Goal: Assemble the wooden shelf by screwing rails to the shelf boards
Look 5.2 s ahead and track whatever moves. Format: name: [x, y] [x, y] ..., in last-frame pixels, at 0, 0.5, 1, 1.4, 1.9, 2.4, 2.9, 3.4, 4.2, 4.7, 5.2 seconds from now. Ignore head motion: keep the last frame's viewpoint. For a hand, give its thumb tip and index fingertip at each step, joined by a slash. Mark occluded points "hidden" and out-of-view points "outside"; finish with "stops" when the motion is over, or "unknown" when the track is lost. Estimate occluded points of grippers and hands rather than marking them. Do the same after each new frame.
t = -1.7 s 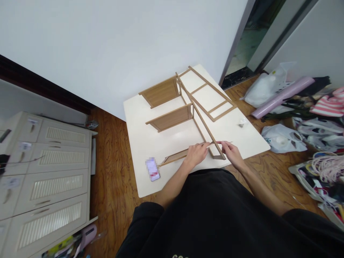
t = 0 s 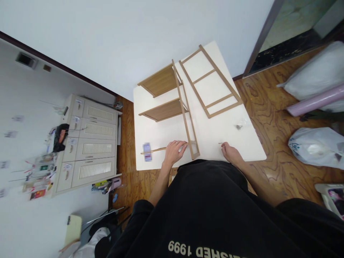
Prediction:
small dark screw: [220, 143] [220, 144] [207, 144] [193, 144] stops
right hand: [223, 147]/[222, 146] [219, 144]/[221, 142] [209, 144]/[209, 142] [196, 143]/[193, 143] stops

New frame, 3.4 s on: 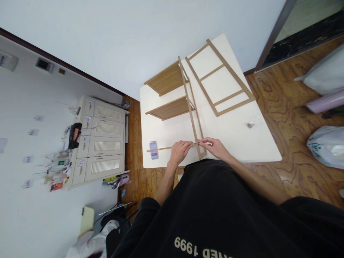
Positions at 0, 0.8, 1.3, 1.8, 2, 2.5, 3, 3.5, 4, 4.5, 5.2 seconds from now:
left hand: [191, 146]/[192, 143] [192, 145]/[193, 142] [194, 145]/[195, 138] [195, 145]/[195, 139] [194, 146]/[195, 142] [192, 146]/[195, 141] [193, 146]/[194, 142] [195, 146]/[197, 138] [194, 146]/[195, 143] [195, 146]/[198, 139] [195, 146]/[199, 140]

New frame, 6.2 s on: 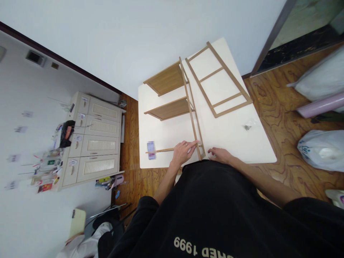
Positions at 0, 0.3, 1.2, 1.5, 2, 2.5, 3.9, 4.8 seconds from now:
small metal hex key: hidden hidden hidden hidden hidden hidden [209, 145] [215, 140]
right hand: [211, 158]/[209, 154] [210, 155]/[210, 156] [202, 145]/[201, 145] [201, 146]/[197, 145] [200, 145]/[199, 145] [199, 144]/[199, 146] [209, 142]/[206, 145] [218, 134]/[214, 137]

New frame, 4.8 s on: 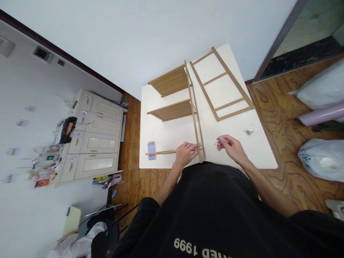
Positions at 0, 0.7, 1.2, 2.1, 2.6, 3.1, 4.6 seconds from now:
small metal hex key: [217, 143] [213, 144] [203, 147] stops
right hand: [220, 137]/[216, 140] [211, 146]/[213, 139] [204, 146]/[203, 147] [203, 147]/[203, 149] stops

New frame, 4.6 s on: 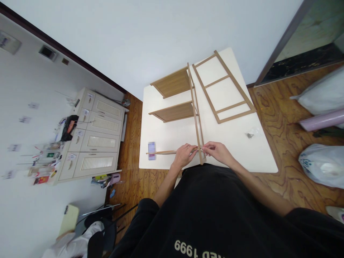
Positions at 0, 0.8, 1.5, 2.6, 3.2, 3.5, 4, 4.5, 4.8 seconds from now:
right hand: [201, 148]/[203, 150] [205, 159]/[197, 148] [203, 149]/[200, 143] [204, 151]/[204, 152] [205, 156]/[199, 151] [204, 152]/[200, 152] [199, 145]/[202, 152] [205, 152]/[202, 149] [203, 151]/[204, 153]

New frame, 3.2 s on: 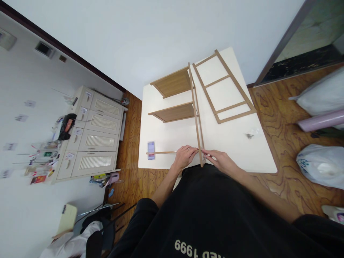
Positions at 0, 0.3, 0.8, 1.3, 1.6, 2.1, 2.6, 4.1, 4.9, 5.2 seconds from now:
right hand: [206, 157]/[200, 151] [205, 152]/[201, 153] [200, 146]/[203, 153] [206, 152]/[203, 149] [204, 152]/[204, 154] [203, 150]/[205, 152] [208, 159]/[203, 153] [204, 153]/[208, 160] [207, 157]/[207, 163] [205, 158]/[208, 156]

